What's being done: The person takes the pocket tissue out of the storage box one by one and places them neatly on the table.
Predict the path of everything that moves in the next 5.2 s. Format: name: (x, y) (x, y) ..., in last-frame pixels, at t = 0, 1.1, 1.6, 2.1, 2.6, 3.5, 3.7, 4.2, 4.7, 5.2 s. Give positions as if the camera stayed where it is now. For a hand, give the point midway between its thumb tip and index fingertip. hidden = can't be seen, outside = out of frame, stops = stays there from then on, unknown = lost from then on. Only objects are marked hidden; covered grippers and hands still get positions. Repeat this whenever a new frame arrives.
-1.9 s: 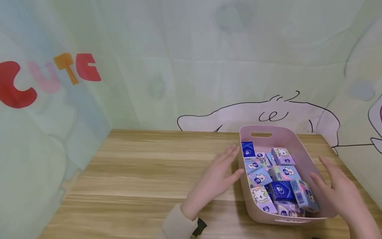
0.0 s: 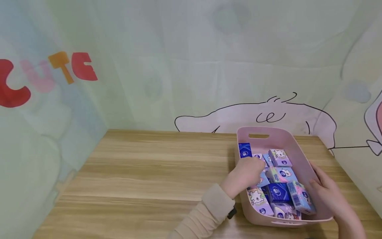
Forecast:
light blue cartoon tissue pack: (260, 179) (240, 145) (224, 155) (221, 163) stops
left hand: (253, 174) (229, 136) (213, 147) (210, 154) (208, 157) (207, 152) (209, 147) (226, 135) (247, 142) (241, 153)

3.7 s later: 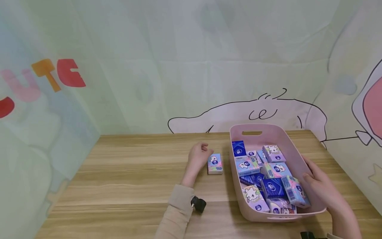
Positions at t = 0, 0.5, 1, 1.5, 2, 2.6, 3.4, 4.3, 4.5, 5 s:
dark blue tissue pack: (239, 149) (239, 149) (239, 149) (243, 151) (244, 153) (244, 152) (250, 140) (207, 144) (202, 153) (202, 162)
left hand: (204, 147) (219, 134) (240, 140) (236, 152) (232, 154) (232, 155) (245, 139) (204, 144) (199, 152) (197, 160)

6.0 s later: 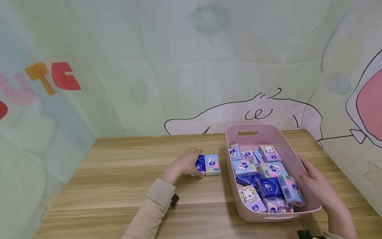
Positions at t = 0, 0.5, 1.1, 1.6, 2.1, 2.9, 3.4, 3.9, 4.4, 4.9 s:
purple cartoon tissue pack: (251, 199) (251, 199) (251, 199) (251, 199) (251, 199) (261, 205) (261, 206) (259, 204) (267, 178) (252, 162)
left hand: (196, 162) (198, 155) (220, 152) (248, 174) (252, 198) (252, 202) (250, 201) (251, 200) (258, 179) (246, 158)

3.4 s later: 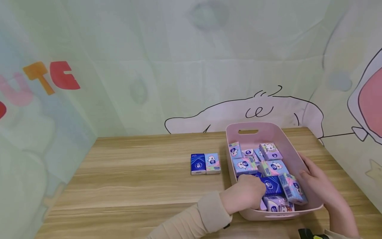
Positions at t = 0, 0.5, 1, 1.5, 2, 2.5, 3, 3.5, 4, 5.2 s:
purple cartoon tissue pack: (261, 204) (260, 202) (267, 177) (252, 161) (226, 150) (195, 150) (183, 157) (185, 161) (185, 163) (185, 165)
left hand: (251, 200) (252, 199) (259, 177) (247, 156) (222, 148) (193, 149) (180, 155) (181, 159) (182, 161) (184, 158)

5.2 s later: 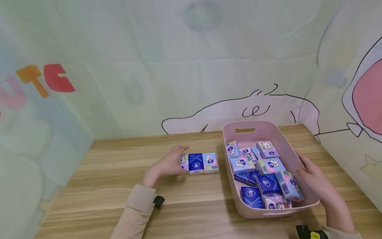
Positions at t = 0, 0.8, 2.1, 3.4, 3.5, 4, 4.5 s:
light blue cartoon tissue pack: (242, 164) (242, 164) (246, 165) (252, 158) (252, 154) (241, 139) (195, 133)
left hand: (182, 158) (217, 149) (235, 166) (240, 162) (241, 158) (231, 139) (188, 137)

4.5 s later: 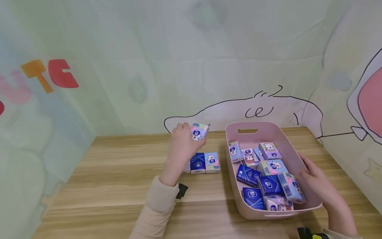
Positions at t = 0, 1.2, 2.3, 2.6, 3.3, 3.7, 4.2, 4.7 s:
light blue cartoon tissue pack: (198, 132) (169, 160) stops
left hand: (191, 137) (162, 159) (161, 160) (160, 159) (172, 146) (200, 134) (229, 139) (233, 148)

